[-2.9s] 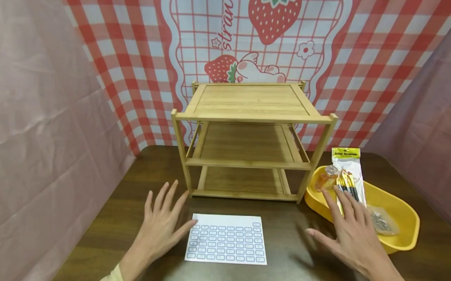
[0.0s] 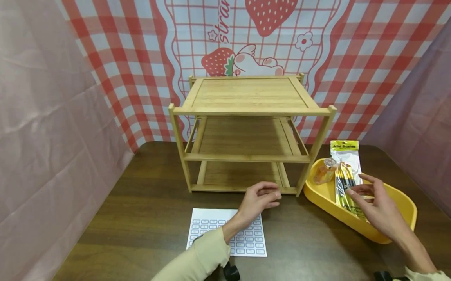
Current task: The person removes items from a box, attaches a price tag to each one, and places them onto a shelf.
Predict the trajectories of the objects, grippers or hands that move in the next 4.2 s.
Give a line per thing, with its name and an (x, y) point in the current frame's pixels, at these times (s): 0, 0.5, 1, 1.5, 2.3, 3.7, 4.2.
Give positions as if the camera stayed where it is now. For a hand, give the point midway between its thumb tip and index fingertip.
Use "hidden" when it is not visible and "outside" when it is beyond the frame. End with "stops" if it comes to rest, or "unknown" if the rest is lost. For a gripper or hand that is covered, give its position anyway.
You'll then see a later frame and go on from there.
left hand: (282, 190) (293, 189) (300, 189) (309, 190) (314, 189) stops
right hand: (356, 183) (359, 183) (358, 182) (361, 181) stops

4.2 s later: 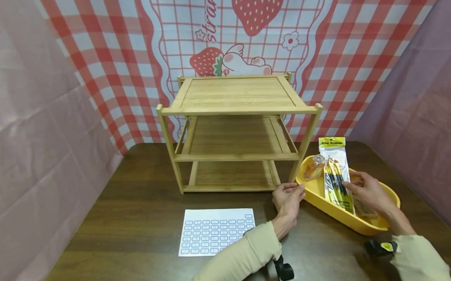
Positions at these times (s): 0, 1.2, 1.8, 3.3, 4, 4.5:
pack of artist paintbrushes: (336, 176) (336, 175) (338, 176) (360, 164) stops
right hand: (350, 177) (346, 178) (348, 177) (367, 169) stops

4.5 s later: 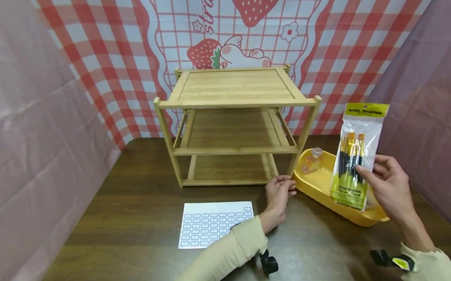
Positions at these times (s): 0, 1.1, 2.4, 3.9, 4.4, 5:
pack of artist paintbrushes: (357, 156) (331, 182) (306, 202) (282, 221) stops
left hand: (297, 179) (271, 177) (238, 178) (226, 178) (223, 178) (222, 178)
right hand: (364, 164) (339, 189) (314, 205) (290, 220) stops

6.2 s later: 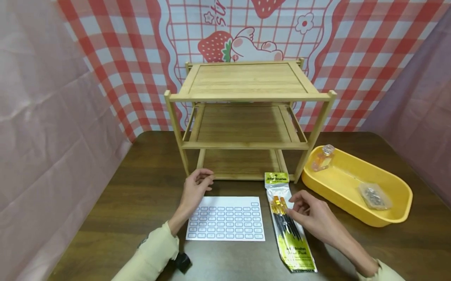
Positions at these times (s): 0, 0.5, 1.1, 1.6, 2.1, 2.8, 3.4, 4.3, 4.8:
left hand: (217, 175) (210, 180) (206, 187) (204, 191) (203, 194) (202, 198) stops
right hand: (291, 206) (281, 203) (273, 200) (267, 197) (261, 197) stops

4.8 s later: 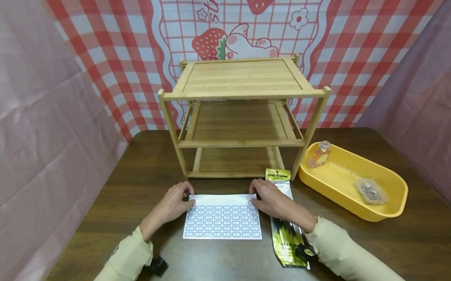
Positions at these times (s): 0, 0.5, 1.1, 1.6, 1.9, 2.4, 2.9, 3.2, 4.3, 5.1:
white sheet of price labels: (223, 216) (224, 217) (223, 214) (223, 213) (224, 213) (223, 211) (224, 210) (224, 209) (220, 209) (216, 210)
left hand: (198, 198) (198, 197) (198, 192) (198, 191) (198, 190) (197, 188) (197, 186) (197, 185) (213, 184) (236, 187)
right hand: (255, 196) (255, 194) (256, 191) (257, 191) (258, 190) (260, 189) (261, 188) (261, 187) (255, 186) (251, 187)

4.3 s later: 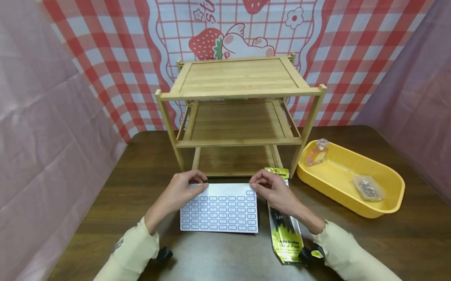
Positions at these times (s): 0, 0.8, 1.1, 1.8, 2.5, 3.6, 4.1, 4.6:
left hand: (212, 183) (235, 186) (240, 185) (245, 187) (242, 182) (244, 181) stops

